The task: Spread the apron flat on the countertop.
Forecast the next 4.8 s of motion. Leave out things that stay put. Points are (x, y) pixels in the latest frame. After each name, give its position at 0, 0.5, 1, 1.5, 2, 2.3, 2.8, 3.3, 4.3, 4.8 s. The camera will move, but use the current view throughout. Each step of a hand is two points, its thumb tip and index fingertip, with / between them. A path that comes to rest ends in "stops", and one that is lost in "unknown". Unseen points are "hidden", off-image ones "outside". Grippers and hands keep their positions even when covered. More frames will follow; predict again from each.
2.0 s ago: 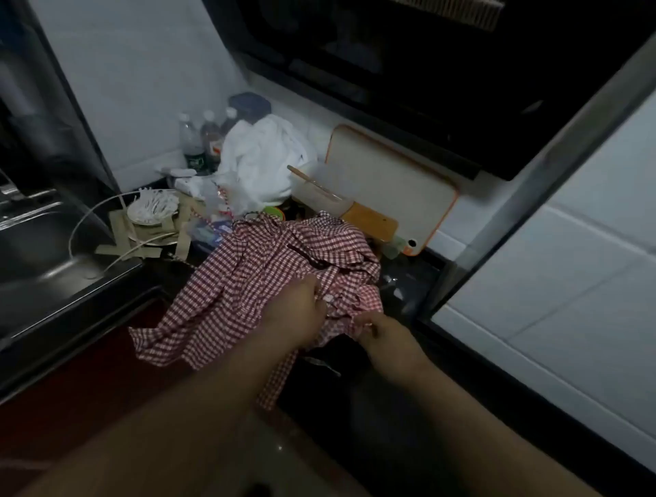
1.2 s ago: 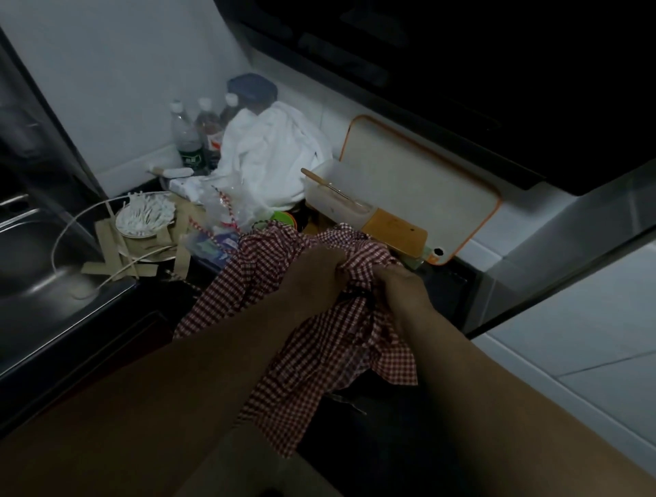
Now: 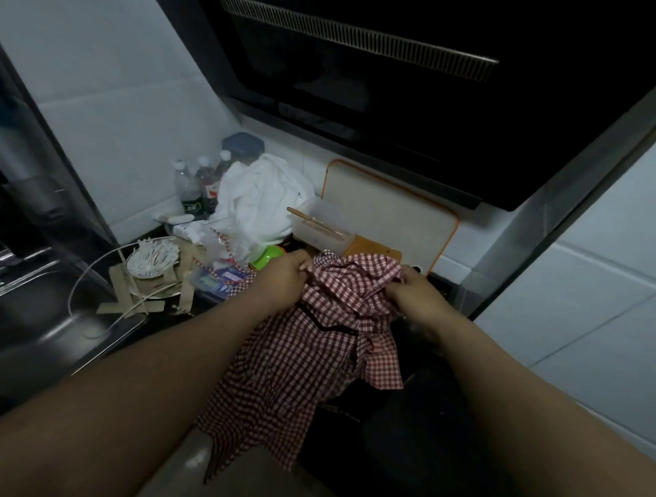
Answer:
red and white checked apron with zip pocket: (305, 346) (299, 357) (300, 351) (299, 349) (303, 341) (328, 364) outside outside outside outside
left hand: (301, 272)/(309, 277) (332, 298)/(331, 274) (320, 263)/(319, 279) (307, 313)/(301, 271) (311, 265)/(304, 264) (413, 263)/(403, 218) outside outside outside outside
right hand: (380, 285)/(369, 275) (357, 289)/(364, 304) (335, 304)/(355, 268) (331, 320)/(329, 326) (384, 256)/(375, 254) (442, 190)/(424, 182) outside unknown

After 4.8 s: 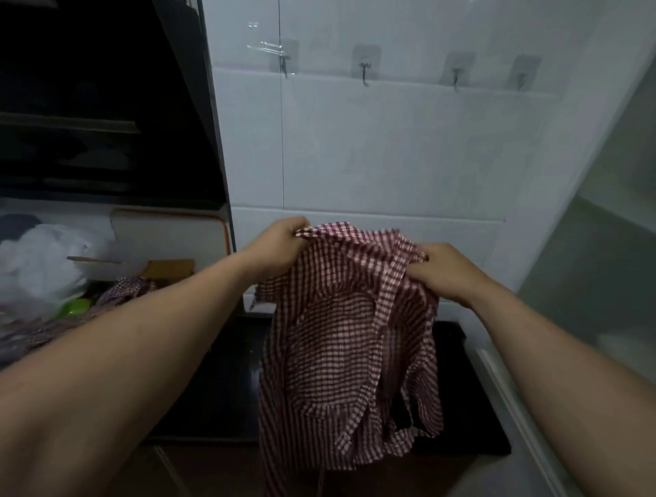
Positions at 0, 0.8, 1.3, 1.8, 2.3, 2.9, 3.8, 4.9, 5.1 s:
red and white checked apron with zip pocket: (343, 343) (294, 327) (314, 269) (349, 302) (326, 430) (324, 393) (305, 390) (318, 383) (318, 384)
left hand: (310, 235)/(309, 245) (302, 215)/(298, 213) (245, 152)/(249, 156) (247, 297)/(252, 283) (246, 439)/(261, 426) (241, 368)/(239, 361) (250, 333)/(251, 338) (285, 391)/(281, 373) (272, 399)/(267, 380)
right hand: (404, 272)/(409, 278) (354, 270)/(356, 271) (424, 171)/(411, 164) (456, 297)/(447, 305) (439, 439)/(425, 454) (387, 346)/(387, 348) (345, 337)/(347, 343) (355, 392)/(356, 386) (363, 405)/(369, 401)

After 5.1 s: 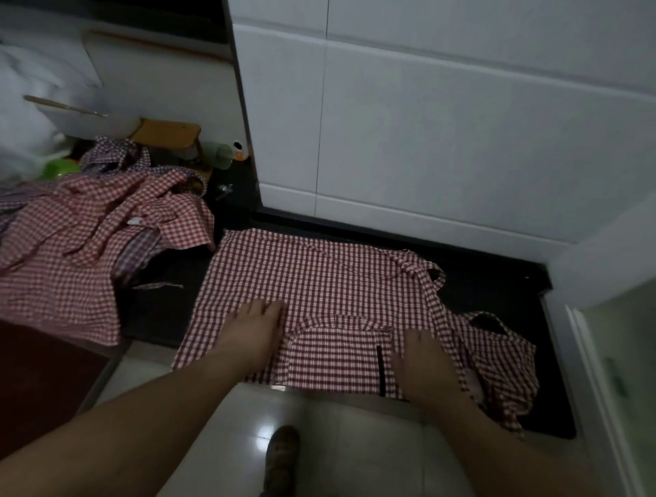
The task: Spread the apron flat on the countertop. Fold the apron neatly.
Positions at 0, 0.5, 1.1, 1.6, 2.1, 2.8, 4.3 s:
red and white checked apron with zip pocket: (343, 316) (334, 311) (322, 310) (320, 305) (352, 303) (367, 314) (376, 318)
left hand: (284, 325)/(280, 299) (262, 340)/(256, 310) (388, 392)/(399, 358) (382, 368)/(381, 361) (450, 328)/(449, 285) (448, 300)/(456, 262) (472, 315)/(471, 293)
right hand: (397, 352)/(404, 346) (443, 377)/(451, 377) (448, 402)/(463, 412) (546, 406)/(556, 398) (563, 315)/(575, 307) (508, 384)/(506, 388) (519, 312)/(524, 331)

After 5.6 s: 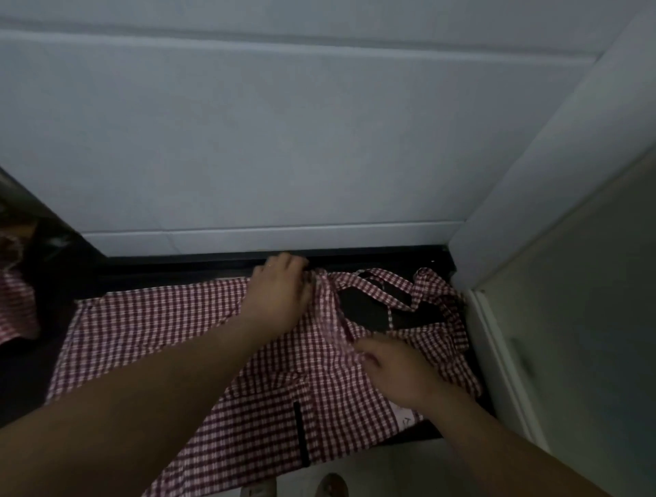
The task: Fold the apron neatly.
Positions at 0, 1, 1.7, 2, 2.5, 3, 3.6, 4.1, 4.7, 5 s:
left hand: (309, 282)/(303, 258) (355, 330)/(349, 292) (356, 336)/(348, 331) (355, 330)/(351, 302) (293, 322)/(293, 309) (275, 285)/(274, 279) (313, 232)/(313, 249) (290, 185)/(293, 210) (312, 318)/(309, 300) (323, 289)/(314, 288)
right hand: (361, 357)/(351, 362) (427, 300)/(435, 298) (380, 412)/(366, 371) (365, 384)/(364, 370) (360, 346)/(360, 351) (384, 290)/(390, 300) (328, 223)/(317, 221) (308, 249)/(302, 253) (364, 280)/(362, 285) (375, 334)/(390, 338)

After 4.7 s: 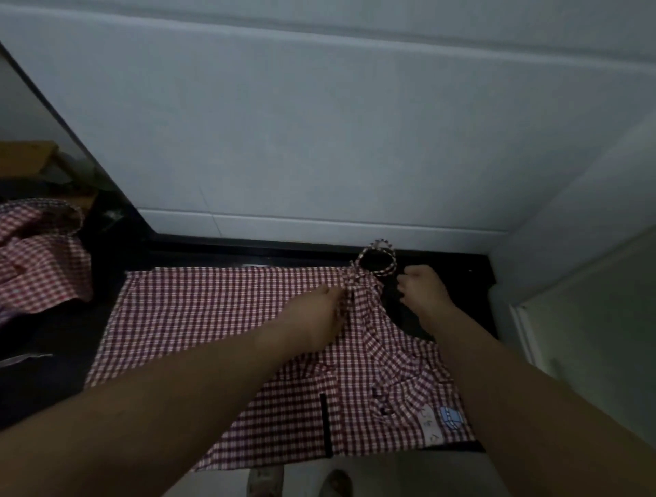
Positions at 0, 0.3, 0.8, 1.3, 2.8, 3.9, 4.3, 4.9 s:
red and white checked apron with zip pocket: (282, 364) (289, 364) (287, 367) (282, 371) (293, 296) (296, 300) (299, 330) (289, 311)
left hand: (344, 314)/(342, 296) (356, 287)/(346, 284) (342, 344)/(336, 324) (251, 364)/(253, 347) (188, 254)/(183, 264) (175, 339)/(203, 303) (171, 292)/(176, 300) (246, 315)/(252, 292)
right hand: (399, 282)/(398, 287) (406, 338)/(420, 344) (412, 367)/(420, 353) (326, 412)/(337, 386) (383, 267)/(387, 281) (376, 337)/(361, 309) (413, 321)/(389, 327) (357, 302)/(363, 307)

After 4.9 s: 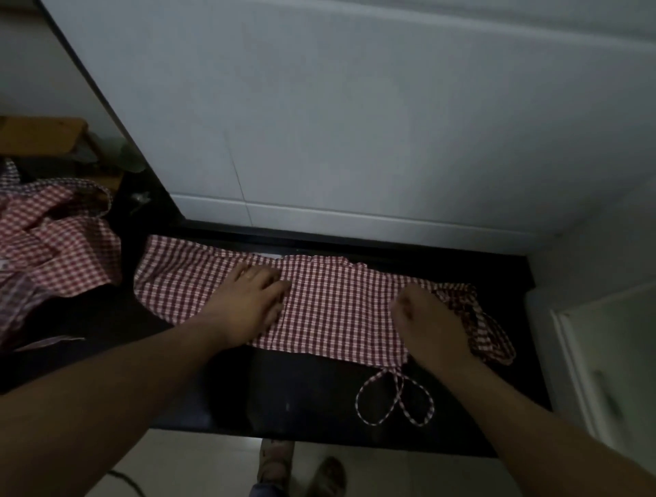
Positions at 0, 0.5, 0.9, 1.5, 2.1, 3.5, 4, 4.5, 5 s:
red and white checked apron with zip pocket: (323, 307) (335, 310) (333, 300) (326, 303) (331, 303) (334, 302) (337, 302) (292, 304) (287, 299)
left hand: (279, 310)/(284, 285) (251, 302)/(238, 272) (264, 306)/(269, 274) (349, 361)/(363, 325) (352, 367)/(364, 326) (402, 334)/(407, 308) (396, 330)/(404, 307) (297, 253)/(328, 281) (317, 271)/(317, 252)
right hand: (395, 302)/(400, 308) (413, 318)/(421, 300) (433, 310)/(434, 324) (415, 372)/(413, 373) (421, 384)/(438, 395) (486, 291)/(475, 301) (449, 293)/(447, 294) (344, 330)/(362, 281) (334, 329)/(349, 292)

